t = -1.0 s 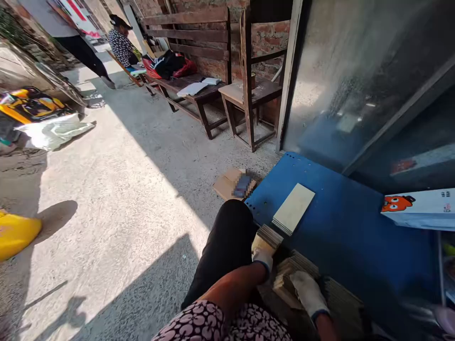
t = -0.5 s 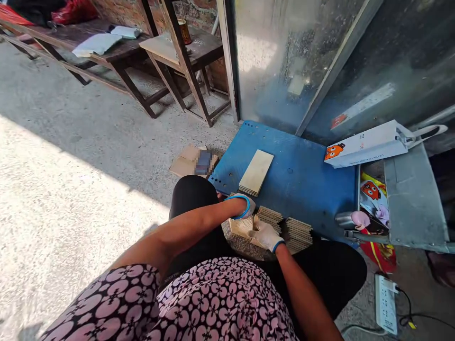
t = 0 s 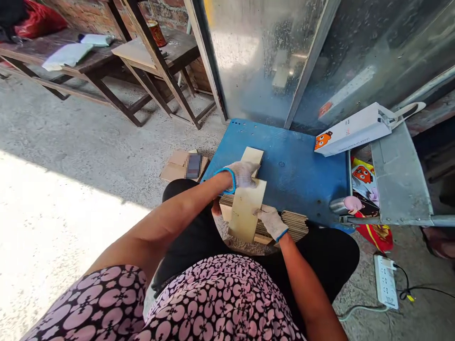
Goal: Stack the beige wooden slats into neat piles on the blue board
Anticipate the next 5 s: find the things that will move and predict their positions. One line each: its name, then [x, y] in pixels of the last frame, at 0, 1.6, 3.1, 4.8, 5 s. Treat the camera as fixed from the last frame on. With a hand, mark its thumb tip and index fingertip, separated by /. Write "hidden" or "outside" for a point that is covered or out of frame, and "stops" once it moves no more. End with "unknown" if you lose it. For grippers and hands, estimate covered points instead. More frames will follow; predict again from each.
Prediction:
beige wooden slat: [247, 209] hidden [253, 159] stops
beige wooden slat: hidden hidden hidden [249, 199] [262, 188]
right hand: [251, 211]/[248, 209] [264, 190]/[262, 198] [263, 193]/[262, 198] [249, 206]/[248, 207] [261, 195]/[258, 196]

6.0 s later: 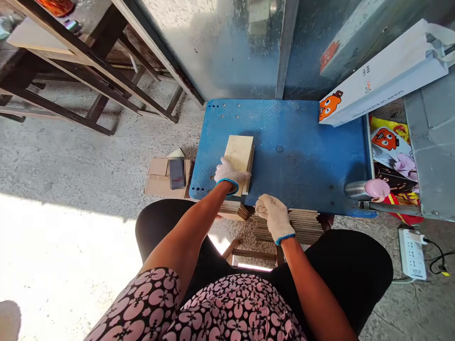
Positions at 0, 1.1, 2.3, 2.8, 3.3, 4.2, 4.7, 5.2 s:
beige wooden slat: hidden hidden hidden [238, 229] [232, 227] [251, 195] [234, 163] hidden
left hand: [249, 178]/[226, 161] [244, 180]/[226, 164] [233, 225]/[228, 221] [235, 223]/[233, 220] unknown
right hand: [259, 195]/[265, 207] [258, 196]/[257, 202] [258, 200]/[256, 206] [247, 221]/[252, 226] [236, 225]/[234, 223] [266, 193]/[263, 198] [260, 194]/[261, 203] [259, 195]/[258, 203]

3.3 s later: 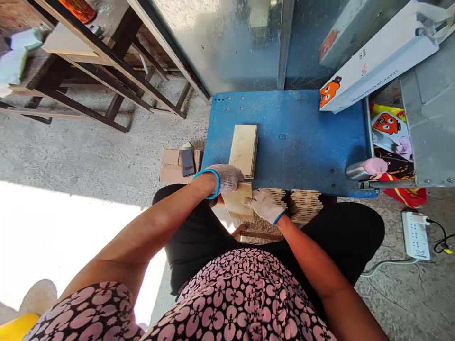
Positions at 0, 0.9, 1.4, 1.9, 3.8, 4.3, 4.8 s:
beige wooden slat: [238, 200] [255, 173] [239, 148] hidden [242, 148] stops
right hand: [242, 201]/[240, 199] [268, 169]/[266, 176] [263, 172]/[264, 181] [262, 174]/[261, 182] [260, 179]/[260, 186] unknown

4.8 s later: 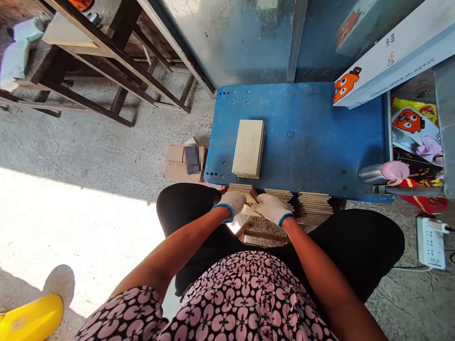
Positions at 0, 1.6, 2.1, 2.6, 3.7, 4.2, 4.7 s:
beige wooden slat: [249, 207] [244, 151] [249, 141] hidden [250, 145] stops
left hand: [242, 206]/[244, 206] [254, 173]/[234, 157] [257, 159]/[235, 144] unknown
right hand: [252, 208]/[256, 208] [276, 171]/[274, 177] [272, 173]/[270, 181] [272, 174]/[270, 182] [270, 178]/[268, 184] [254, 204]/[258, 206] unknown

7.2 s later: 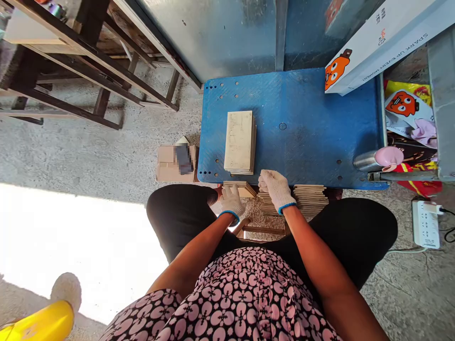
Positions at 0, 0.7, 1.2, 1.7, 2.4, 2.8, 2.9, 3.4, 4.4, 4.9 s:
beige wooden slat: hidden hidden [237, 199] [245, 184] [239, 154] [234, 137] [235, 135] [239, 134] [237, 138] [237, 138]
left hand: [243, 205]/[234, 186] [233, 202]/[236, 202] [229, 195]/[235, 197] [243, 184]/[223, 156] [252, 178]/[226, 154] [248, 153]/[222, 140] [249, 152]/[221, 139] [253, 149]/[222, 136] [236, 206]/[231, 184] [231, 203]/[235, 202]
right hand: [260, 170]/[260, 176] [260, 172]/[258, 178] [244, 202]/[242, 198] [253, 177]/[252, 181] [267, 161]/[270, 173] [262, 163]/[266, 174] [262, 163]/[266, 175] [261, 165]/[263, 175] [262, 169]/[261, 175] [262, 171]/[260, 177]

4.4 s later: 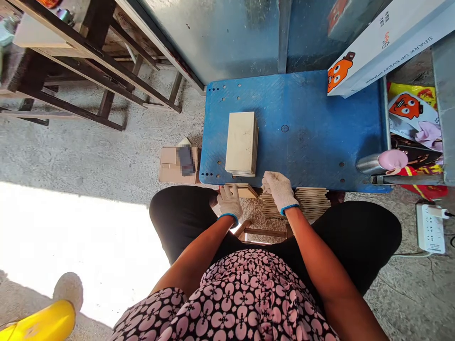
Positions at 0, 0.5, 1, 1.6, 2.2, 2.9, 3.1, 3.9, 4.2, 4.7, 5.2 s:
beige wooden slat: hidden hidden [243, 205] [253, 180] [244, 158] [239, 139] stops
left hand: [238, 208]/[233, 186] [233, 205]/[236, 204] [231, 204]/[236, 202] [249, 191]/[230, 161] [255, 183]/[230, 159] [253, 154]/[224, 140] unknown
right hand: [264, 172]/[263, 177] [264, 174]/[262, 179] [249, 209]/[248, 203] [257, 181]/[254, 182] [265, 167]/[265, 175] [260, 168]/[266, 180] [261, 168]/[265, 179] [262, 172]/[264, 178] [262, 172]/[264, 179] [255, 188]/[259, 195] unknown

